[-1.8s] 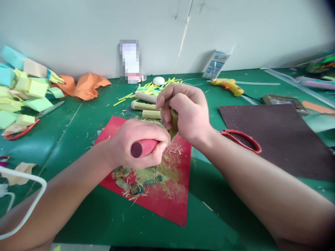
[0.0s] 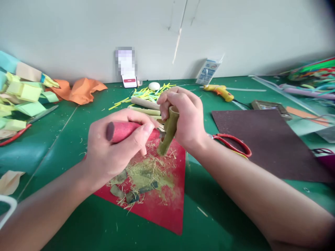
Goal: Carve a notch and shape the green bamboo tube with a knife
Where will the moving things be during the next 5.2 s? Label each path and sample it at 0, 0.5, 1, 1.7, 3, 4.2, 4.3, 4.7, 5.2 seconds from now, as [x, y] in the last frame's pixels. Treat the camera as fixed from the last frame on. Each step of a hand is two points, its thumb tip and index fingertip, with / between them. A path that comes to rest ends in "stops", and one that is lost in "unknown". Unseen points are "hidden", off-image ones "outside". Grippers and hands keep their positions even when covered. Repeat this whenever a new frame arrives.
red-handled carving knife: [133, 131] [132, 129] [136, 117] [133, 122] [139, 132] [140, 149] [143, 150] [145, 152] [149, 151]
notched green bamboo tube: [169, 131] [174, 136] [181, 142] [177, 144] [176, 129] stops
left hand: [152, 125]/[157, 130] [136, 118]/[146, 124] [130, 99]/[137, 111] [127, 104]/[136, 118] [151, 135]/[149, 130] [150, 154]/[161, 139] [152, 156]/[162, 141] [157, 157]/[163, 140] [160, 153]/[166, 137]
right hand: [169, 91]/[163, 104] [181, 76]/[177, 91] [163, 107]/[158, 101] [166, 98]/[166, 101] [194, 74]/[174, 110] [172, 82]/[172, 118] [173, 82]/[172, 118] [186, 73]/[171, 115] [190, 72]/[173, 111]

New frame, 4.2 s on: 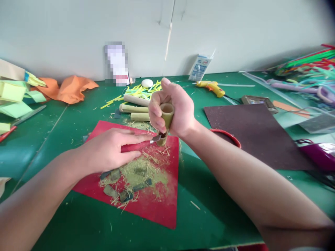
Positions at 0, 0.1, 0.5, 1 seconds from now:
red-handled carving knife: [133, 147] [135, 148] [138, 150] [142, 149]
left hand: [143, 152]/[154, 136] [145, 154]/[155, 138] [150, 154]/[156, 138] [152, 150]/[159, 134]
right hand: [160, 77]/[162, 114] [161, 77]/[162, 114] [173, 67]/[161, 111] [178, 66]/[163, 107]

